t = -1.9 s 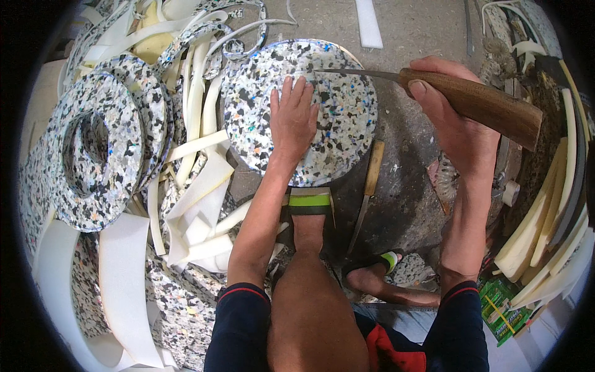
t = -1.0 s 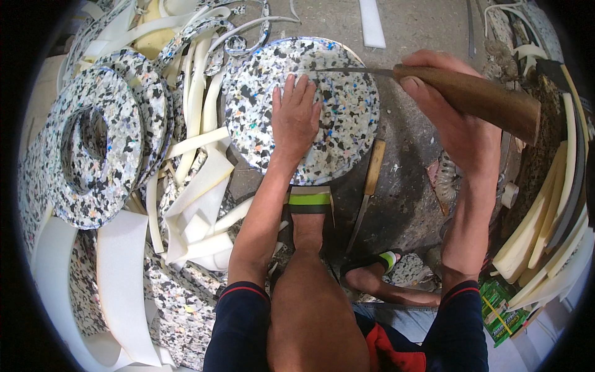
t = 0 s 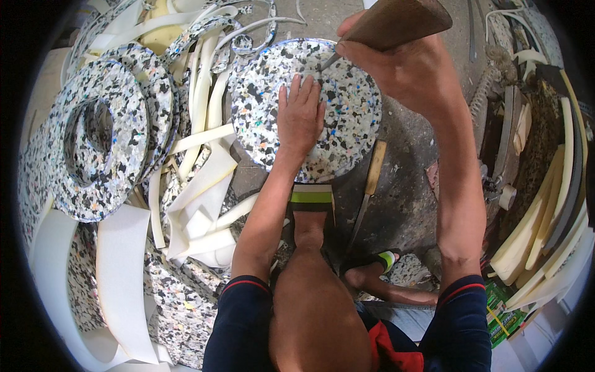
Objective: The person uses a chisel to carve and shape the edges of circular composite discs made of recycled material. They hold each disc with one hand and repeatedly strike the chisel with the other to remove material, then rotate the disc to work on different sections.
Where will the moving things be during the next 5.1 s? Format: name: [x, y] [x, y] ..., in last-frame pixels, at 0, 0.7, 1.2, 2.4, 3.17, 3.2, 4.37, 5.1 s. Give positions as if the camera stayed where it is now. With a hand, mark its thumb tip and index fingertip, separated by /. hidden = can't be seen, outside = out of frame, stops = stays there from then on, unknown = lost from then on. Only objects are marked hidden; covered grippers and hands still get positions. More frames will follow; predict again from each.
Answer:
thin knife with dark wooden handle: [372, 33] [372, 57] [374, 56] [373, 64] [381, 71] [381, 71] [436, 148] [412, 149]
right hand: [350, 52]/[356, 37] [355, 62]/[354, 49] [353, 64]/[353, 51] [349, 66]/[353, 54] [361, 71]/[363, 64] [360, 70]/[362, 64] [408, 152]/[412, 136] [361, 184]/[385, 172]

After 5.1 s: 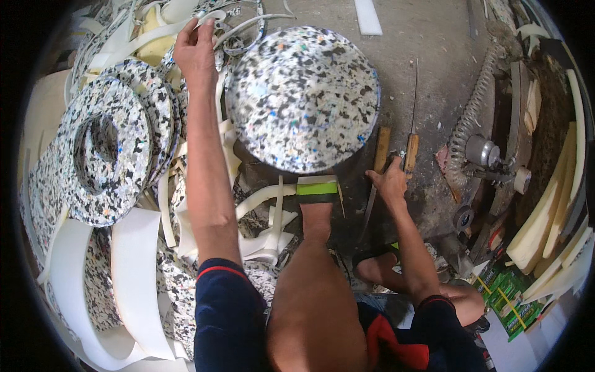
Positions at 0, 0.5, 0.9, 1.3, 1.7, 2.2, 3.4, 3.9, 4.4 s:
speckled recycled foam disc: [303, 99] [303, 90] [304, 70] [305, 70] [303, 69] [303, 69] [316, 74] stops
long knife with light wooden handle: [376, 181] [431, 175] [439, 124] [415, 114] [410, 104] [387, 119] [357, 103] [353, 100] [353, 98]
left hand: [213, 26]/[203, 23] [267, 128]/[234, 120] [302, 103]/[249, 82] [301, 105]/[251, 82] [302, 105]/[252, 82] [301, 105]/[252, 83] [323, 115]/[277, 83] stops
right hand: [369, 173]/[393, 159] [428, 178]/[432, 165] [450, 150]/[459, 110] [416, 135]/[418, 97] [413, 123]/[411, 88] [376, 125]/[368, 96] [343, 109]/[335, 94] stops

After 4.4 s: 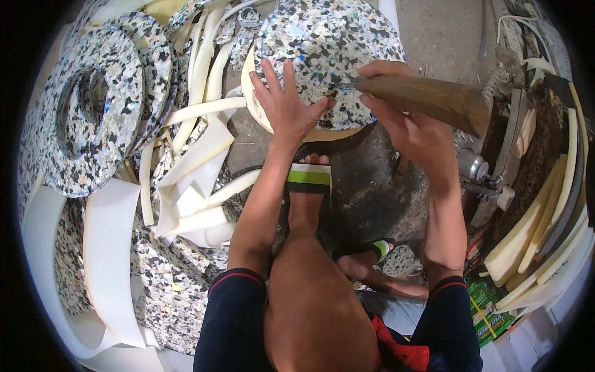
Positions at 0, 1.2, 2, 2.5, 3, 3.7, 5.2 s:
long knife with light wooden handle: [390, 90] [375, 83] [360, 72] [359, 64] [355, 70] [356, 56] [345, 40]
right hand: [365, 98]/[364, 83] [346, 89]/[346, 73] [332, 77]/[335, 60] [335, 74]/[336, 56] [329, 77]/[332, 60] [326, 66]/[335, 49] [317, 46]/[331, 30]

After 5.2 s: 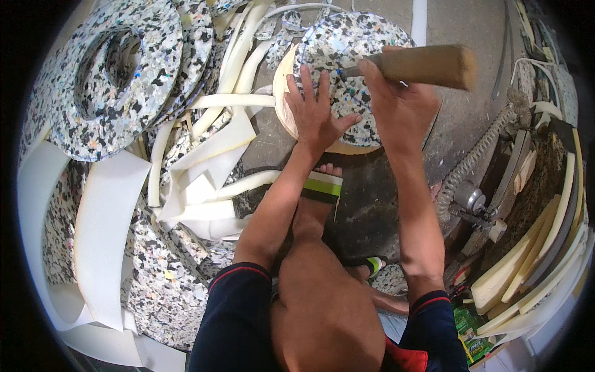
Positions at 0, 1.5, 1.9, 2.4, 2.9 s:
speckled recycled foam disc: [356, 77] [369, 94] stops
long knife with light wooden handle: [390, 66] [404, 132] [414, 119] [410, 104] [410, 91]
left hand: [358, 119]/[325, 74] [325, 95]/[302, 75] [335, 87]/[319, 57] stops
right hand: [365, 66]/[379, 54] [382, 131]/[391, 113] [383, 120]/[389, 104] [380, 104]/[392, 88] [378, 90]/[390, 72]

